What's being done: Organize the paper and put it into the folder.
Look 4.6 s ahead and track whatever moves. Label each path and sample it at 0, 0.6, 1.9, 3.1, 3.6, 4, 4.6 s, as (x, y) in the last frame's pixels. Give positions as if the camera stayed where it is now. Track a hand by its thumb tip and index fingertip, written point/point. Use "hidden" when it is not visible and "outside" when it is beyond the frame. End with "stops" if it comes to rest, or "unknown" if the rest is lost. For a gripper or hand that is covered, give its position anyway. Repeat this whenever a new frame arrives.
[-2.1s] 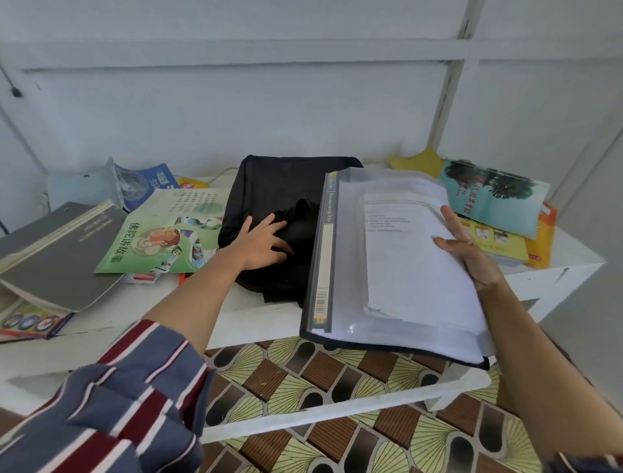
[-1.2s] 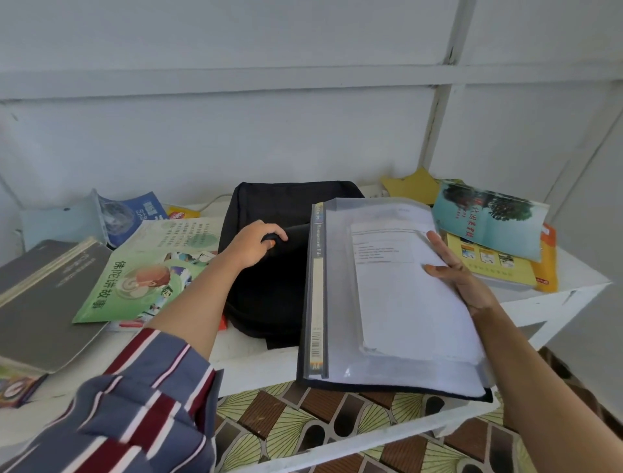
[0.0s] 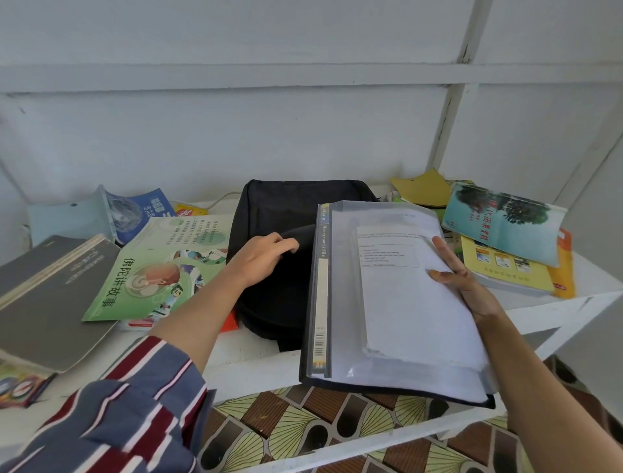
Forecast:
clear plastic folder with papers: (393, 295) (394, 301) (400, 344) (330, 311) (326, 308) (326, 310) (314, 276)
black backpack: (292, 256) (294, 253) (307, 235) (316, 234) stops
left hand: (275, 256)/(290, 252) (279, 273)/(293, 253) (283, 252)/(290, 237) (288, 250)/(289, 230) stops
right hand: (430, 276)/(429, 238) (431, 280)/(430, 242) (431, 314)/(418, 273) (355, 287)/(347, 259) (349, 291)/(358, 259) (340, 396)/(301, 312) (323, 349)/(294, 301)

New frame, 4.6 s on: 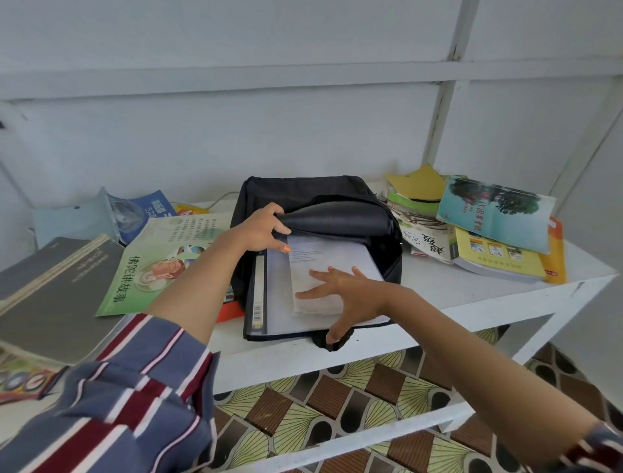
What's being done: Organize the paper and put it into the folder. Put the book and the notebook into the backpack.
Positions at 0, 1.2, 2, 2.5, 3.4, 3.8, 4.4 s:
clear plastic folder with papers: (313, 268) (305, 259) (320, 267) stops
black backpack: (316, 234) (315, 243) (311, 246) (311, 249) (295, 234) stops
teal book with tree cover: (495, 213) (495, 213) (495, 213) (495, 213) (500, 211) (490, 216) (526, 155)
left hand: (287, 247)/(288, 228) (289, 249)/(289, 230) (303, 240)/(300, 232) (322, 208)/(309, 225) (460, 198)/(459, 178) (459, 193)/(455, 173) (478, 139)/(466, 117)
right hand: (324, 337)/(295, 293) (314, 279)/(297, 263) (334, 237)/(330, 214) (372, 219)/(357, 206) (554, 211)/(556, 193) (540, 211)/(536, 202) (579, 139)/(577, 131)

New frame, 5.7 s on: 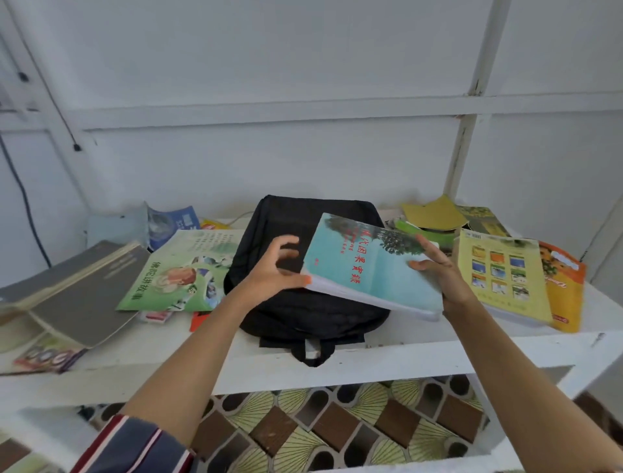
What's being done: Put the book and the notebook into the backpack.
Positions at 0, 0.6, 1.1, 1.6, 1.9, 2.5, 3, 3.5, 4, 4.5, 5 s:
black backpack: (304, 273) (317, 272) (311, 274) (314, 274) (314, 275) (314, 274) (309, 269) (320, 270) stops
teal book with tree cover: (373, 265) (387, 226) (389, 233) (384, 226) (384, 236) (391, 243) (378, 288) (351, 274) (332, 270) (332, 258) (327, 253)
left hand: (313, 278)/(302, 240) (291, 237)/(303, 233) (321, 249)/(324, 241) (319, 272)/(315, 239) (301, 264)/(316, 256) (308, 261)/(318, 252) (290, 236)/(320, 238) (297, 223)/(321, 219) (299, 225)/(319, 221) (295, 225)/(317, 221) (295, 229)/(317, 224)
right hand: (407, 265)/(409, 234) (423, 228)/(427, 203) (422, 233)/(426, 208) (417, 226)/(425, 200) (412, 235)/(422, 205) (428, 235)/(435, 208) (405, 269)/(410, 243) (372, 275)/(398, 260) (342, 308)/(331, 275) (335, 276)/(328, 258) (332, 259)/(329, 249)

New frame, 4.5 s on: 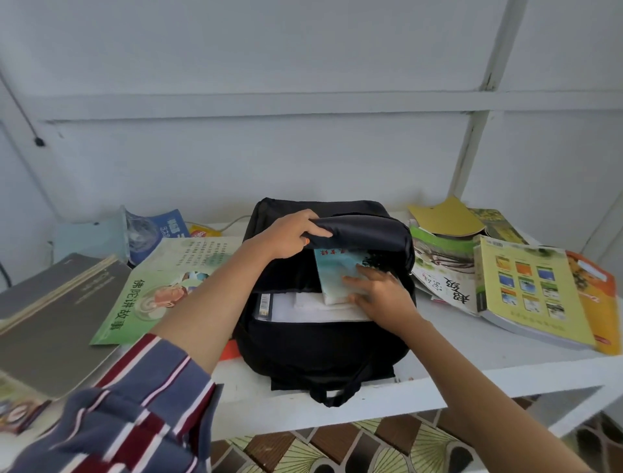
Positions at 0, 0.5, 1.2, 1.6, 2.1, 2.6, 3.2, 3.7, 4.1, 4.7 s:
teal book with tree cover: (346, 273) (338, 266) (360, 274) stops
thick yellow-green book with picture grid: (531, 292) (531, 292) (531, 292) (531, 292) (513, 292) (511, 296) (533, 273) (544, 232) (538, 215) (429, 262)
left hand: (303, 237)/(328, 231) (303, 241)/(328, 235) (338, 281)/(331, 288) (413, 222)/(393, 235) (483, 264)/(465, 258) (495, 297)/(478, 293) (509, 274)/(499, 252) (503, 222)/(510, 199) (501, 220)/(447, 169) (382, 253)/(380, 209)
right hand: (349, 294)/(341, 273) (345, 274)/(339, 261) (414, 310)/(395, 290) (503, 290)/(487, 266) (505, 250)/(490, 233) (479, 246)/(467, 230) (537, 217)/(516, 195) (578, 188)/(581, 137) (568, 176)/(590, 136) (480, 269)/(473, 229)

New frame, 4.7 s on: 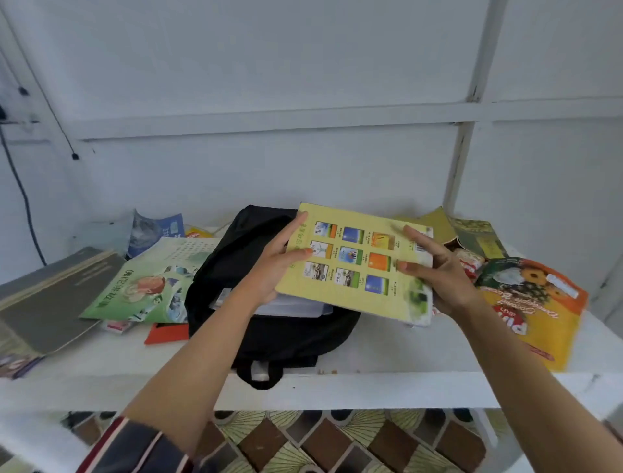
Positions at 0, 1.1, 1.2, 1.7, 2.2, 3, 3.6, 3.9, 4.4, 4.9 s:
black backpack: (268, 288) (287, 282) (288, 281) (296, 291) (301, 294) (308, 293) (313, 294) (312, 291) (265, 274) (265, 274)
thick yellow-green book with picture grid: (355, 261) (324, 313) (325, 317) (300, 280) (287, 268) (299, 258) (297, 255) (295, 263) hidden hidden
left hand: (312, 251)/(309, 211) (263, 276)/(282, 258) (267, 270)/(282, 249) (276, 249)/(284, 225) (272, 251)/(281, 225) (271, 251)/(279, 226) (270, 250)/(278, 228) (267, 265)/(278, 254) (298, 255)/(291, 261) (383, 231)/(382, 226)
right hand: (400, 270)/(399, 232) (368, 310)/(372, 275) (367, 313)/(371, 277) (336, 288)/(357, 265) (303, 302)/(334, 261) (311, 278)/(303, 258) (317, 268)/(310, 251) (312, 276)/(313, 253) (340, 307)/(333, 279) (443, 256)/(442, 237)

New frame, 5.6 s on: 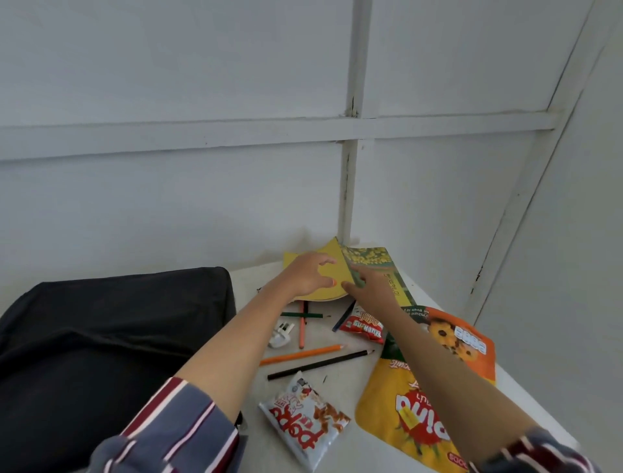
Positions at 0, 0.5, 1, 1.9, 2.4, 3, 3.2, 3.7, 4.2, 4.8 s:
black backpack: (107, 361) (107, 361) (107, 361) (107, 361) (107, 361) (177, 351) (184, 353) (188, 372) (182, 378) (184, 379)
yellow notebook: (333, 272) (330, 267) (337, 244) (323, 304) outside outside outside (156, 446) (132, 427) (134, 403)
left hand: (336, 282)/(336, 260) (329, 272)/(328, 247) (316, 234)/(310, 204) (275, 255)/(280, 226) (24, 452)/outside outside/(41, 459) outside/(46, 412) outside/(33, 384) outside/(33, 385) outside/(29, 387)
right hand: (341, 282)/(351, 261) (362, 253)/(353, 242) (381, 209)/(362, 204) (385, 310)/(376, 282) outside outside outside outside/(224, 433) outside/(183, 405) (97, 449)/(101, 400)

